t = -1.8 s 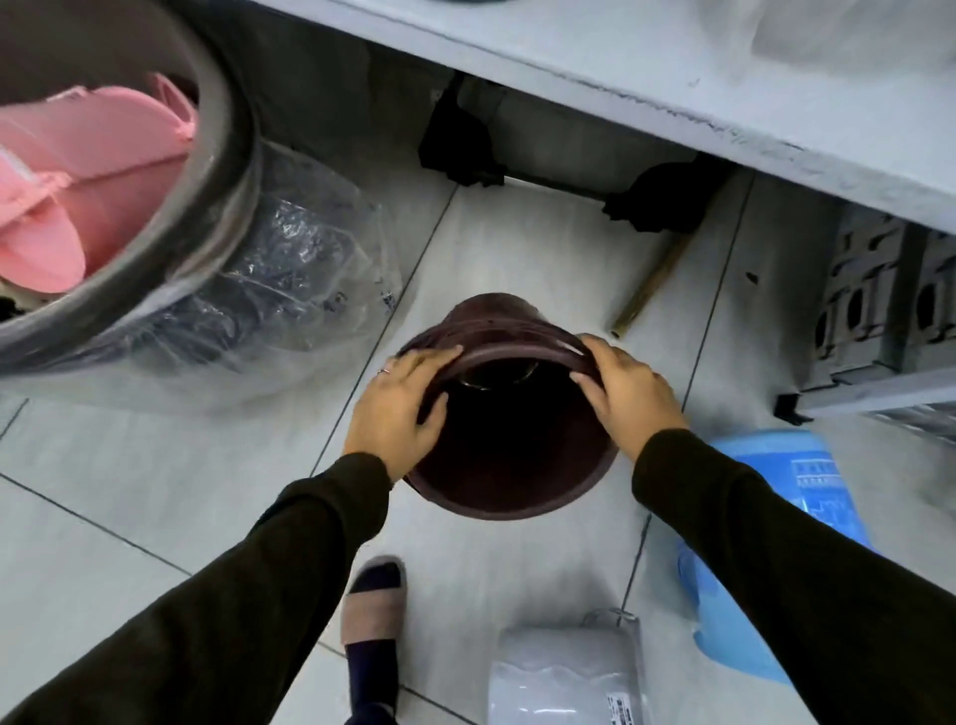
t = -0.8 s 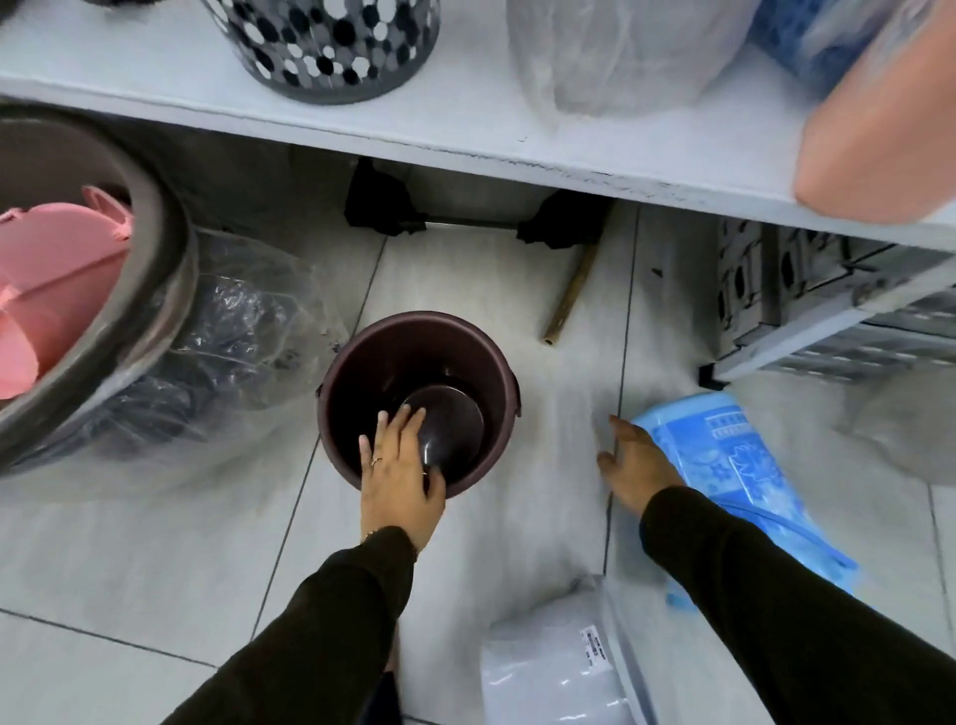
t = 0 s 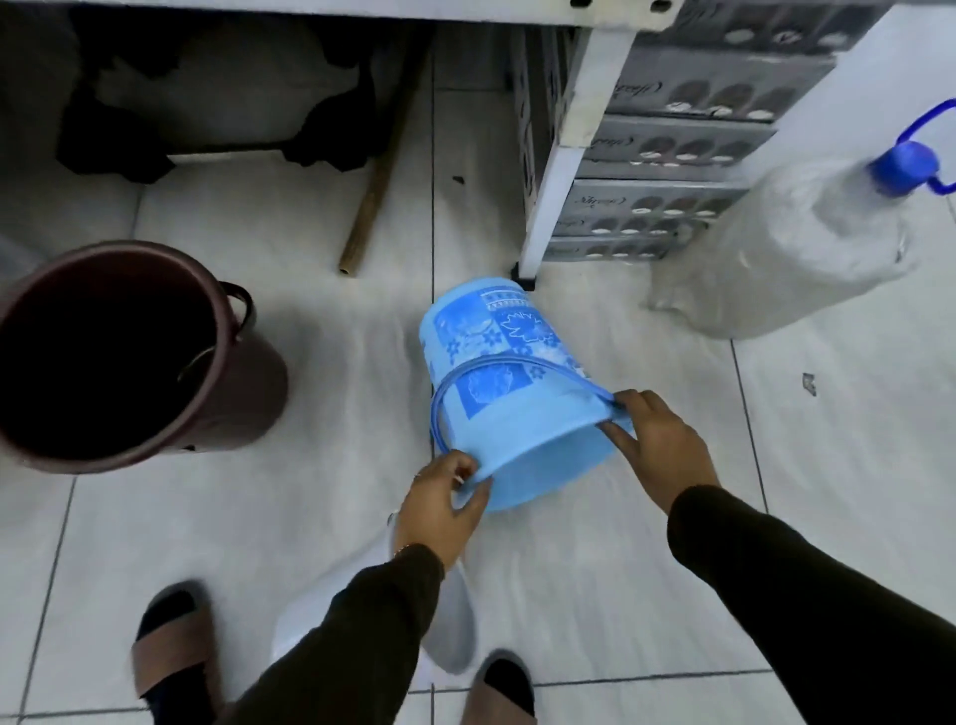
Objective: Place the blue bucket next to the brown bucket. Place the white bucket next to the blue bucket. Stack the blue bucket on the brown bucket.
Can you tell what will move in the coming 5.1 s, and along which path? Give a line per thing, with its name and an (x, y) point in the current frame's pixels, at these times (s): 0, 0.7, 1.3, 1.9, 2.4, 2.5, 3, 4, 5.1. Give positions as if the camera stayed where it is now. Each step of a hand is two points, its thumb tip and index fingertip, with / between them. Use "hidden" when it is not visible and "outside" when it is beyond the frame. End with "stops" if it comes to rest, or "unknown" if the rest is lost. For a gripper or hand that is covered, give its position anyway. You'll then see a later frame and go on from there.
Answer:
blue plastic bucket: (511, 392) (518, 288) (514, 305) (514, 305) (514, 305) (514, 305) (515, 292) outside (64, 378)
small white bucket: (381, 605) (381, 605) (405, 589) (376, 585) (377, 618) stops
left hand: (484, 474)/(475, 468) (461, 340)/(434, 293) (356, 635)/(409, 574) outside/(298, 704) outside/(279, 663) (249, 651)/(282, 588) (444, 337)/(436, 332) outside outside
right hand: (604, 417)/(613, 399) (602, 325)/(616, 274) (469, 627)/(476, 540) (408, 723)/outside (405, 664)/(429, 577) (462, 545)/(504, 494) (583, 337)/(611, 335) (114, 164)/(109, 97) (69, 383)/(141, 297)

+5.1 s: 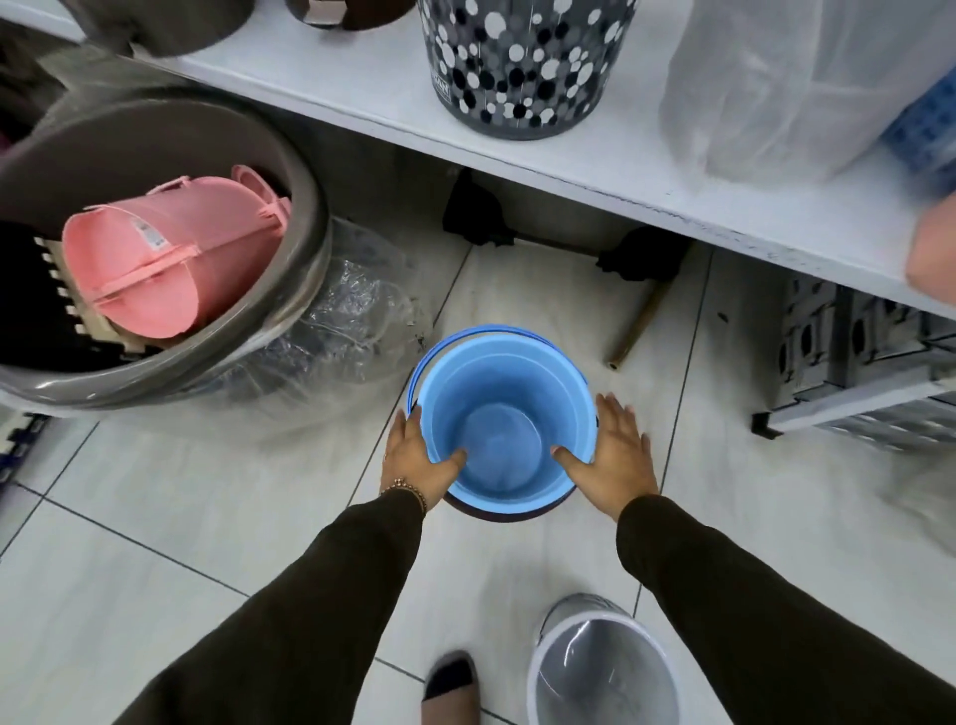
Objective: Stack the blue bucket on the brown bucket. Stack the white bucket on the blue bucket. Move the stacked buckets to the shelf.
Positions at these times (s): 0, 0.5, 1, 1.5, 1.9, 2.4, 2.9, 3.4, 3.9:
brown plastic bucket: (502, 448) (502, 448) (502, 448) (502, 448) (502, 448) (502, 448) (503, 418) (517, 426) hidden
small white bucket: (602, 668) (602, 668) (613, 653) (715, 473) (531, 384) (505, 430) (505, 436) (515, 432) (641, 133)
left hand: (465, 450)/(421, 408) (550, 632)/(535, 579) outside/(557, 701) (638, 603)/(617, 540) (458, 478)/(436, 432) (456, 463)/(408, 441) (428, 442)/(417, 413) (395, 467)/(382, 412) unknown
right hand: (556, 448)/(599, 398) (645, 638)/(679, 577) outside (873, 602)/(865, 565) (614, 435)/(625, 413) (557, 459)/(606, 431) (576, 467)/(582, 445) (647, 491)/(662, 442) unknown

